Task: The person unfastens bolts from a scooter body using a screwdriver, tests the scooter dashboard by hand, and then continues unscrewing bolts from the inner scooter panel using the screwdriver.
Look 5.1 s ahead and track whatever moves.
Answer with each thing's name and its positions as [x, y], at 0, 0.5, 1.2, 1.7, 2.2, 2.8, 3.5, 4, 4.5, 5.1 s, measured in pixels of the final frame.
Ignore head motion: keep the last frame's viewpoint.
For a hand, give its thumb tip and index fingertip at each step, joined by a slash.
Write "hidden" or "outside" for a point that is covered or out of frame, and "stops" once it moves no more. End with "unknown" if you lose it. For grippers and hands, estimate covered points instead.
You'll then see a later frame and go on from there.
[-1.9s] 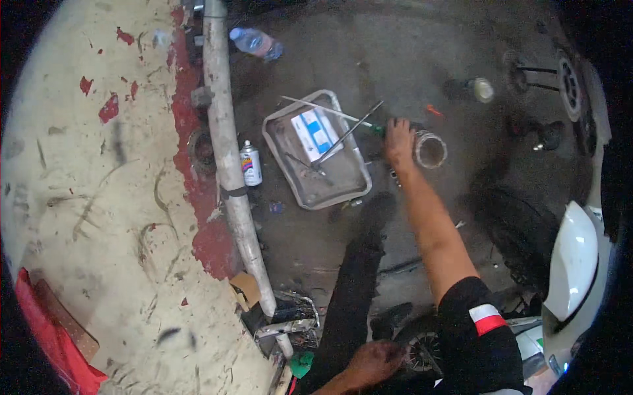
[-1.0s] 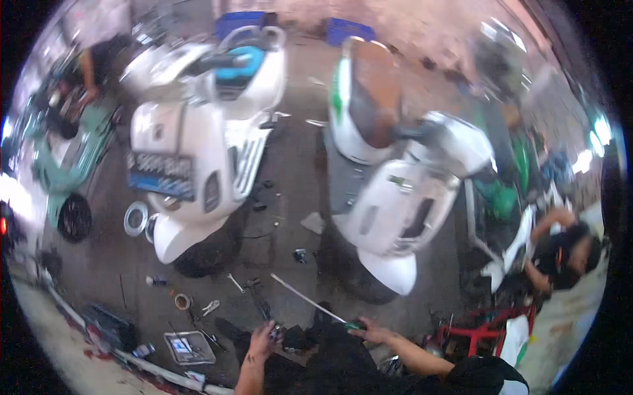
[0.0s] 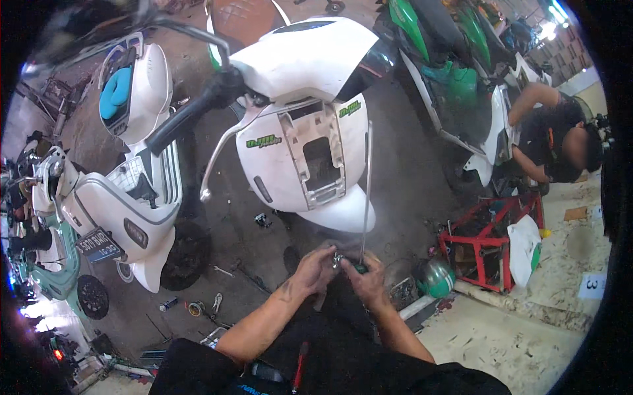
long green-handled screwdriver: [368, 202] [384, 177] [378, 177] [379, 181] [381, 183] [363, 185] [377, 193] [377, 194] [382, 200] [362, 265]
small silver screw: hidden hidden hidden hidden [340, 223] hidden hidden hidden hidden [326, 236]
left hand: [331, 247]/[339, 247] [350, 222]/[346, 219] [338, 189]/[331, 190] [336, 186]/[330, 192] [321, 209]/[338, 203] [335, 233]/[332, 227] [310, 202]/[306, 202] [309, 198]/[295, 201] [308, 205]/[296, 205] [320, 231]/[325, 234]
right hand: [344, 262]/[347, 254] [355, 214]/[355, 215] [356, 210]/[358, 210] [358, 218]/[359, 219] [345, 234]/[349, 226] [337, 226]/[337, 225] [355, 234]/[355, 234] [353, 237]/[354, 236] [359, 245]/[360, 244] [378, 302]/[380, 290]

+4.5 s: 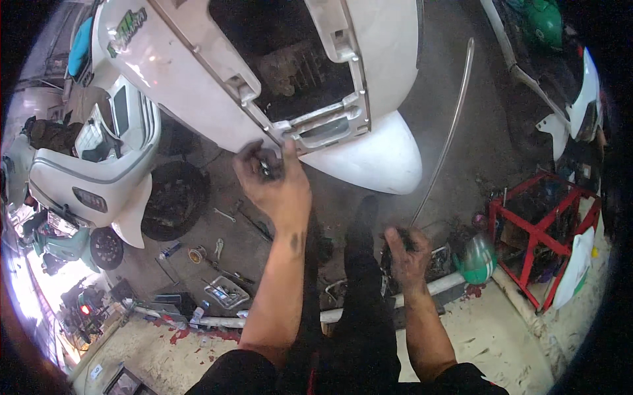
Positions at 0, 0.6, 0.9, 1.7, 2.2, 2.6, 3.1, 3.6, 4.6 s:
long green-handled screwdriver: [445, 158] [386, 252] [383, 264] [393, 227] [393, 220] [392, 228] stops
small silver screw: hidden [328, 206] [334, 192] [353, 125] [356, 116] stops
left hand: [291, 149]/[267, 148] [316, 198]/[328, 200] [316, 177]/[332, 188] [346, 129]/[361, 134] [345, 114]/[353, 119] [387, 215]/[401, 220] [394, 209]/[396, 212] [389, 208]/[393, 209] [391, 210]/[388, 207]
right hand: [386, 232]/[389, 226] [394, 325]/[403, 300] [403, 331]/[411, 305] [401, 317]/[410, 287] [399, 312]/[414, 277] [434, 300]/[404, 281] [426, 306]/[401, 311] [419, 309]/[401, 310] [441, 312]/[426, 303]

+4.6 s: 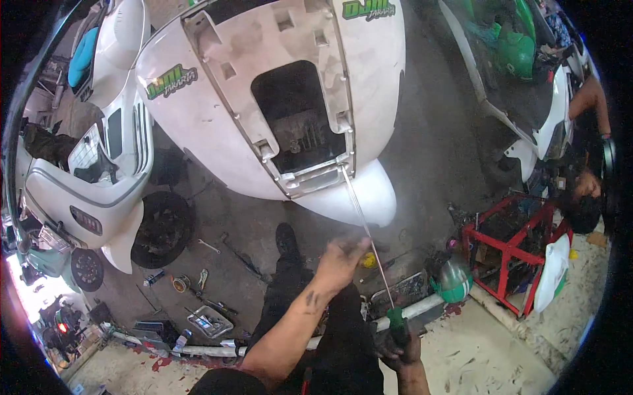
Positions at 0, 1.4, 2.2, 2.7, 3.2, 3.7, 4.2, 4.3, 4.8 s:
long green-handled screwdriver: [376, 257] [373, 256] [377, 251] [377, 267] [365, 288] [363, 289] [360, 283] [359, 282] [350, 282]
small silver screw: hidden hidden hidden hidden [299, 218] [301, 225] [294, 217] [294, 218] [301, 202]
left hand: [371, 241]/[368, 239] [369, 248]/[366, 239] [369, 239]/[367, 230] [310, 238]/[312, 239] [286, 214]/[296, 217] [287, 217]/[299, 221] [283, 212]/[294, 212] [285, 212]/[295, 212] [291, 200]/[302, 202]
right hand: [420, 323]/[406, 318] [401, 332]/[395, 325] [406, 330]/[406, 315] [409, 333]/[401, 329] [413, 342]/[411, 336] [406, 341]/[413, 331] [408, 340]/[412, 331] [406, 339]/[412, 330] [381, 348]/[385, 334]

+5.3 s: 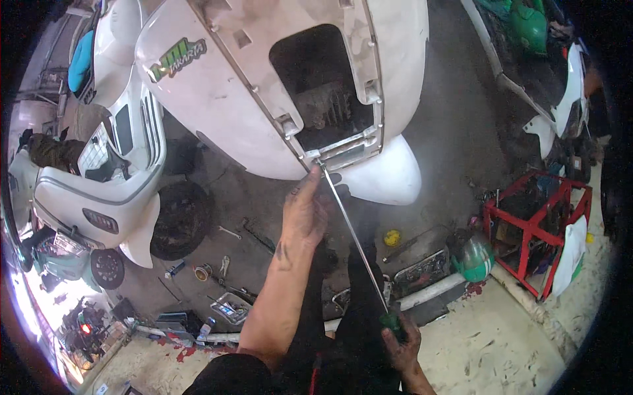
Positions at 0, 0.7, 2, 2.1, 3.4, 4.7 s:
long green-handled screwdriver: [362, 254] [352, 256] [347, 254] [345, 253] [349, 252] [354, 258]
left hand: [313, 167]/[324, 167] [343, 227]/[342, 216] [340, 224]/[337, 219] [340, 223]/[336, 219] [342, 218]/[340, 216] [324, 213]/[316, 205]
right hand: [383, 329]/[394, 310] [379, 340]/[392, 330] [398, 323]/[383, 317] [396, 321]/[378, 317] [394, 327]/[390, 318] [366, 324]/[384, 311]

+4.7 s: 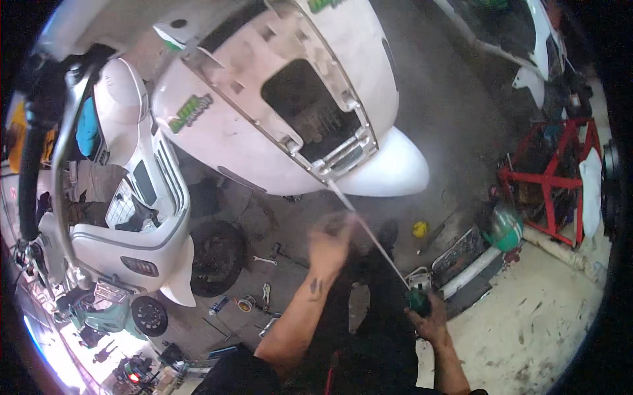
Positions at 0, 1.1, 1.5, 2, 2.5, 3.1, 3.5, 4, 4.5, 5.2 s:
long green-handled screwdriver: [382, 252] [499, 222] [488, 114] [438, 20] outside outside outside outside outside hidden
white scooter handlebar with dashboard: hidden outside outside outside outside outside [135, 10] [130, 46] [158, 77] [158, 77]
left hand: [342, 214]/[334, 210] [172, 94]/[172, 99] [188, 83]/[175, 88] [170, 167]/[175, 150] [300, 189]/[295, 199] outside/[406, 2] outside outside outside outside
right hand: [407, 311]/[422, 295] [501, 279]/[506, 272] [517, 154]/[516, 148] [458, 31]/[457, 37] outside outside outside outside outside unknown

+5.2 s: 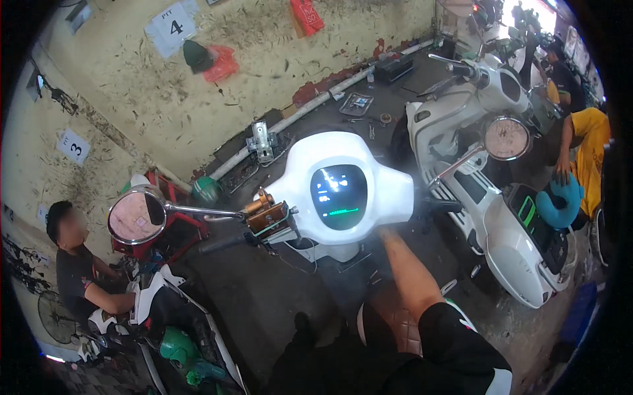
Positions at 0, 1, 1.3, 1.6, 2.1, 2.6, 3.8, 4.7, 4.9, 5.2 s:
left hand: [245, 375]/[247, 377] [261, 391]/[253, 384] [263, 391]/[255, 384] [264, 387]/[256, 382] [265, 387]/[258, 383] [265, 386]/[260, 384] [248, 393]/outside [262, 381]/[264, 381] [264, 381]/[262, 376] [265, 383]/[263, 376]

